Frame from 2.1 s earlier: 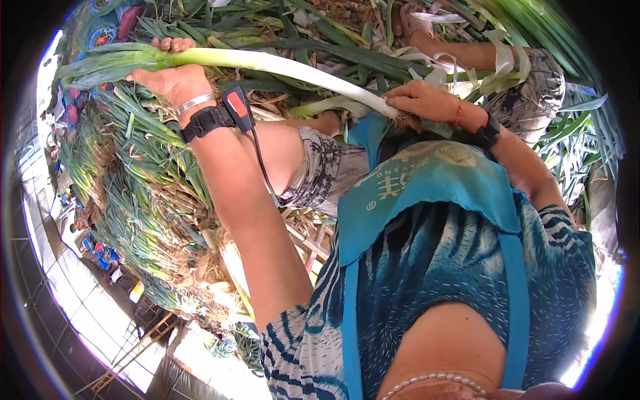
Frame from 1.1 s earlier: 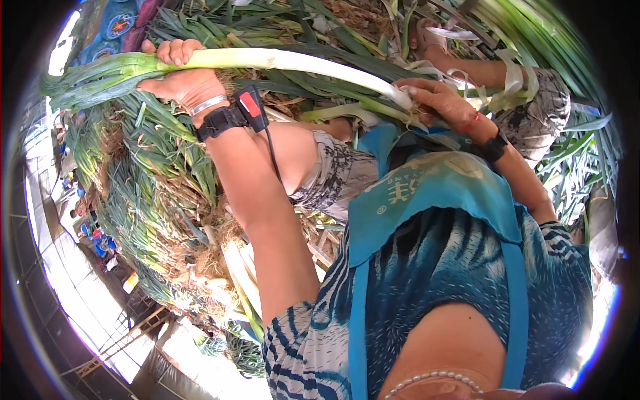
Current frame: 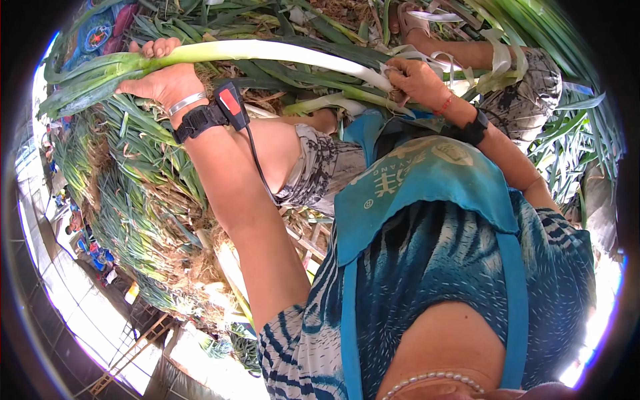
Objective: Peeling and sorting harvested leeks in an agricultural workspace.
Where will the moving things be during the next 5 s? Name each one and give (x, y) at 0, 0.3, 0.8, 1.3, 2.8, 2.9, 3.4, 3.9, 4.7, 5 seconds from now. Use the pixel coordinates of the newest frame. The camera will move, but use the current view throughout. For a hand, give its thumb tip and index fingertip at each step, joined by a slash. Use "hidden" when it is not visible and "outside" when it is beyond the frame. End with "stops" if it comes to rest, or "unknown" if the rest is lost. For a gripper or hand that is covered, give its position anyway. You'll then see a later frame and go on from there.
long white-stemmed leek: (232, 50) (230, 54) (228, 58) (217, 65) outside outside outside hidden hidden hidden
left hand: (111, 98)/(134, 49) (109, 104)/(123, 56) (110, 110)/(119, 65) (103, 123)/(98, 89) (166, 5)/outside outside outside outside outside outside
right hand: (387, 71)/(385, 74) (389, 77)/(383, 83) (388, 79)/(380, 81) (389, 67)/(382, 75) outside outside outside unknown

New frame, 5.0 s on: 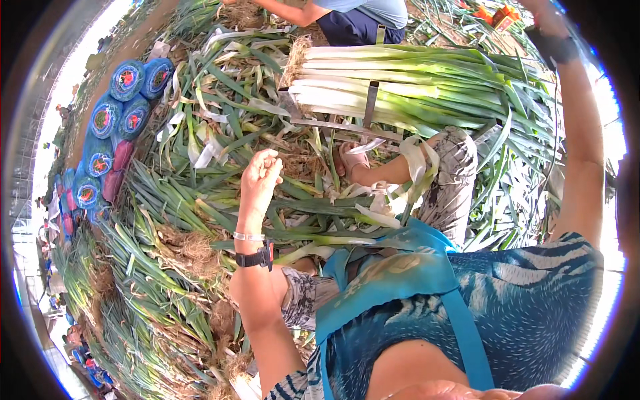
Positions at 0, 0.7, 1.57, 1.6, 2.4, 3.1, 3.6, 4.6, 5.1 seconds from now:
long white-stemmed leek: (418, 39) (404, 51) (396, 50) (396, 50) (396, 50) hidden hidden hidden hidden
thick leek with bushy roots: hidden hidden hidden hidden (404, 66) (397, 53) (335, 93) (306, 148) (307, 124)
left hand: (280, 164)/(277, 156) (307, 170)/(304, 161) (314, 177)/(310, 166) (313, 177)/(309, 166) (282, 166)/(277, 157) (336, 101)/(326, 62) (307, 146)/(288, 127) (264, 197)/(259, 178) (285, 177)/(263, 164)

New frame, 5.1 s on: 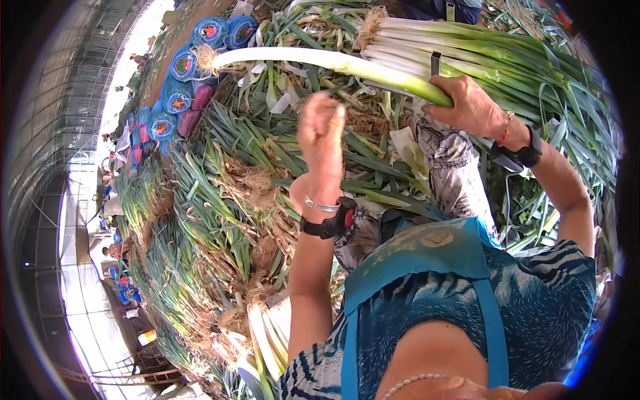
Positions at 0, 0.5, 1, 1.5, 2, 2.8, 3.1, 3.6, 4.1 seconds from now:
thick leek with bushy roots: (370, 71) (400, 95) (418, 91) (405, 99) (384, 101) (450, 81) (456, 78) (464, 98) (442, 50)
green outer leek leaf: hidden hidden (478, 163) (452, 166) (479, 159) (268, 176) (252, 187) hidden hidden
left hand: (343, 109)/(326, 96) (405, 100)/(405, 100) (442, 116)/(446, 119) (423, 111)/(430, 111) (412, 111)/(424, 114) (201, 170)/(206, 146) (233, 191)/(229, 196) (448, 109)/(444, 87) (421, 72)/(413, 61)
right hand: (431, 110)/(431, 94) (460, 148)/(434, 119) (467, 138)/(457, 113) (452, 133)/(443, 112) (444, 127)/(440, 104) (504, 110)/(501, 91) (515, 121)/(513, 101) (523, 101)/(514, 78) (498, 37)/(479, 14)

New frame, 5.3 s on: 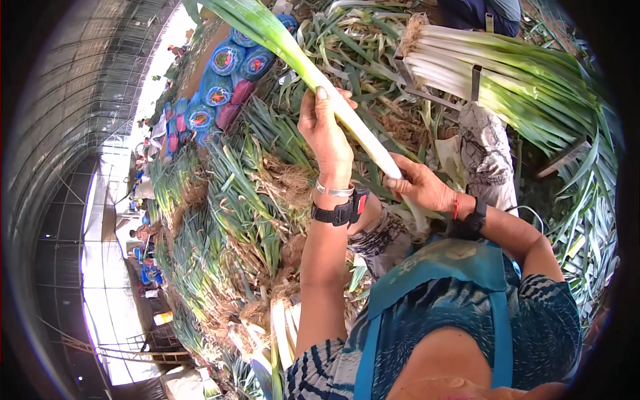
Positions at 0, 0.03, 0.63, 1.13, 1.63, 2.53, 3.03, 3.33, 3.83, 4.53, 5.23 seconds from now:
thick leek with bushy roots: (320, 85) (320, 85) (329, 103) (332, 126) (299, 152) (289, 169) (339, 165) (366, 157) (357, 155) (335, 149) (333, 151)
pale outer leek sheath: hidden hidden hidden (336, 115) (398, 176) (404, 146) (390, 139) (429, 147) (487, 167) hidden hidden
left hand: (319, 88)/(328, 83) (320, 91)/(329, 87) (332, 116)/(337, 107) (341, 123)/(349, 117) (392, 166)/(394, 166) (218, 172)/(250, 133) (270, 140)/(291, 129) (300, 127)/(318, 126) (287, 136)/(301, 135) (267, 138)/(285, 138) (275, 133)/(286, 136)
right hand: (389, 185)/(382, 156) (390, 184)/(383, 158) (402, 190)/(400, 164) (409, 203)/(394, 193) (405, 221)/(393, 209) (400, 149)/(384, 162) (395, 159)/(401, 179) (439, 169)/(445, 190) (501, 189)/(509, 215) (427, 174)/(427, 163) (423, 186)/(430, 185)

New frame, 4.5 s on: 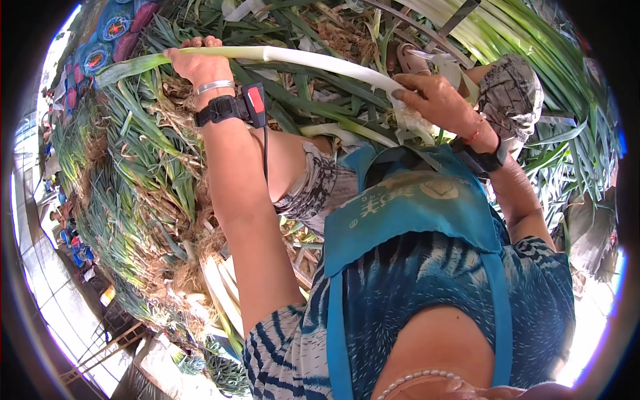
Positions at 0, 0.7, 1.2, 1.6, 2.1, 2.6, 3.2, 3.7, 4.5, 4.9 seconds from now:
thick leek with bushy roots: (265, 53) (261, 57) (259, 61) (260, 58) (262, 65) (207, 43) outside outside outside outside
left hand: (165, 52)/(191, 47) (177, 43)/(191, 45) (177, 47)/(190, 50) (174, 47)/(191, 47) (157, 46)/(168, 44) (145, 70)/(169, 57) outside (333, 0)/(347, 0) outside outside/(362, 0)
right hand: (401, 95)/(399, 80) (383, 107)/(390, 106) (381, 106)/(386, 104) (394, 88)/(394, 84) (410, 81)/(400, 90) (385, 125)/(379, 111) outside unknown

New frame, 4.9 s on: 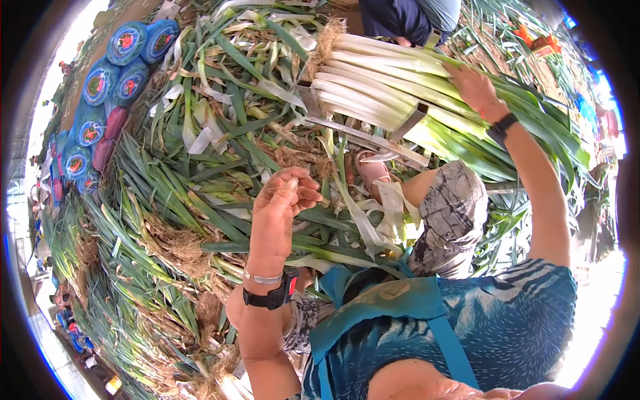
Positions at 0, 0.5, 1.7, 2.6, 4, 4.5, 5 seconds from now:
thick leek with bushy roots: (435, 62) (428, 56) (459, 67) (459, 67) hidden hidden hidden
thin unpeeled leek: hidden hidden hidden hidden (216, 184) (242, 123) (164, 157)
left hand: (291, 180)/(304, 175) (295, 174)/(308, 168) (299, 165)/(310, 158) (294, 169)/(305, 163) (262, 234)/(272, 218) (195, 257)/(201, 244) (203, 256)/(212, 243)
right hand: (454, 79)/(444, 63) (452, 74)/(444, 59) (450, 88)/(444, 73) (563, 159)/(565, 154) (298, 168)/(297, 160) (291, 140)/(298, 127) (279, 138)/(282, 150)

